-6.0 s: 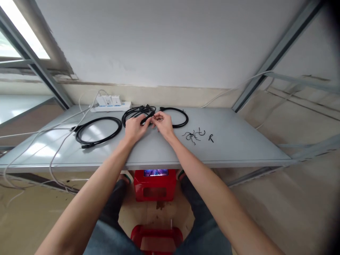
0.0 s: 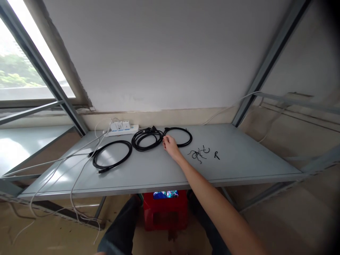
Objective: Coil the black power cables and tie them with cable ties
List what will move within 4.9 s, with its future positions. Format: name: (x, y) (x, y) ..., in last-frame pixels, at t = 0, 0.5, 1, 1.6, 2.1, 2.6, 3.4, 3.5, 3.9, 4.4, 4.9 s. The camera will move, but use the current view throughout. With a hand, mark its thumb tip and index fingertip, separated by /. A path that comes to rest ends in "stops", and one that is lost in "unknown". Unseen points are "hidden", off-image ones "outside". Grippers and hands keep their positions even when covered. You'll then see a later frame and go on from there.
right hand: (162, 136)/(164, 141) (162, 135)/(164, 141) (159, 137)/(161, 143) (158, 140)/(159, 143) (157, 139)/(157, 141) (158, 139)/(158, 141) (158, 146)/(156, 146) (158, 147)/(156, 146) (157, 150)/(156, 149) (157, 150)/(156, 150) (160, 154)/(155, 151)

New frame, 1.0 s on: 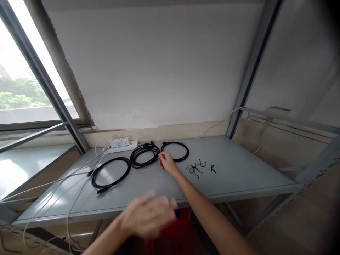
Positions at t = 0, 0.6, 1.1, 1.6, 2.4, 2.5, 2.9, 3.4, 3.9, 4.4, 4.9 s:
left hand: (157, 193)/(165, 179) (157, 160)/(159, 156) (154, 158)/(156, 156) (154, 158)/(156, 156) (153, 165)/(151, 166) (152, 166)/(152, 166) (151, 167)/(154, 167) (152, 169)/(155, 166) (154, 172)/(157, 170) stops
right hand: (157, 153)/(159, 159) (155, 156)/(157, 159) (155, 155)/(155, 158) (155, 155)/(156, 157) (156, 162)/(154, 162) (156, 163)/(154, 163) (155, 166)/(154, 166) (155, 166)/(154, 166) (157, 171)/(153, 168) (158, 168)/(155, 166) (160, 166)/(155, 168)

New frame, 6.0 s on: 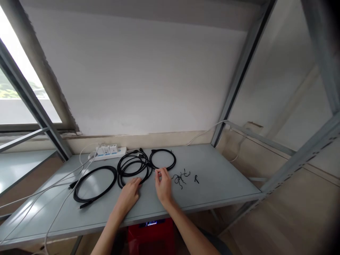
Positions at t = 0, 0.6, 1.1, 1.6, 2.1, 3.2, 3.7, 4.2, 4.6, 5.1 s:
coiled black cable: (134, 171) (133, 170) (132, 170) (139, 161) (195, 138) (221, 137) (203, 156) (192, 155) (200, 159) (195, 158)
black twist tie: (159, 175) (187, 174) hidden hidden hidden hidden hidden hidden hidden hidden
left hand: (138, 185)/(142, 186) (142, 182)/(139, 187) (140, 182)/(139, 187) (134, 181)/(138, 175) (132, 183)/(136, 181) (135, 183)/(138, 181) (136, 184)/(138, 180) stops
right hand: (158, 173)/(155, 175) (190, 170)/(190, 171) (148, 177)/(149, 173) (151, 151)/(151, 155) (212, 137)/(212, 137) (237, 142)/(241, 142) (210, 156)/(214, 154) (199, 157)/(201, 148) (211, 160)/(212, 154) (205, 161)/(205, 151)

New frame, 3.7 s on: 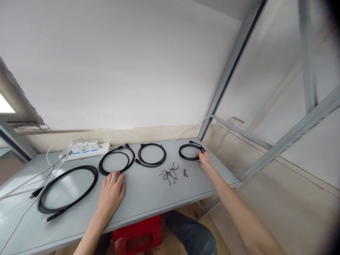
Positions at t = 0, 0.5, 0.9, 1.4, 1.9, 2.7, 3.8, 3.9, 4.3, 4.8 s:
coiled black cable: (191, 151) (180, 150) (188, 153) (184, 152) stops
coiled black cable: (152, 154) (152, 154) (152, 154) (152, 154) (152, 154) (151, 151) (126, 164) (126, 166) (124, 167) (121, 166)
left hand: (121, 183)/(124, 179) (121, 183)/(124, 178) (122, 183)/(126, 178) (122, 183)/(126, 178) (122, 183)/(127, 178) (121, 182)/(126, 176) (118, 182)/(120, 172) (119, 182)/(121, 172) (121, 181)/(123, 179) (119, 179)/(122, 178)
right hand: (198, 150)/(201, 148) (187, 152)/(189, 142) (199, 154)/(200, 148) (193, 155)/(193, 145) (172, 152)/(170, 145) (158, 143)/(158, 147) (130, 170)/(134, 174) (129, 171)/(133, 178) (141, 162)/(136, 175) (140, 163)/(137, 171)

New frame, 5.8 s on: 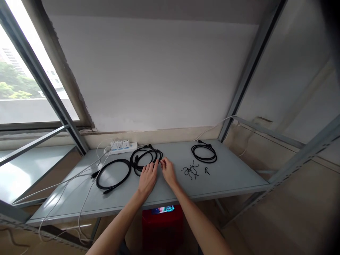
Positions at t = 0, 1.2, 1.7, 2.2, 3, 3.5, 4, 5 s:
left hand: (152, 171)/(158, 161) (158, 167)/(158, 161) (157, 167)/(158, 162) (157, 167)/(158, 161) (155, 168)/(157, 162) (152, 170)/(156, 161) (153, 170)/(157, 162) (154, 168)/(158, 161)

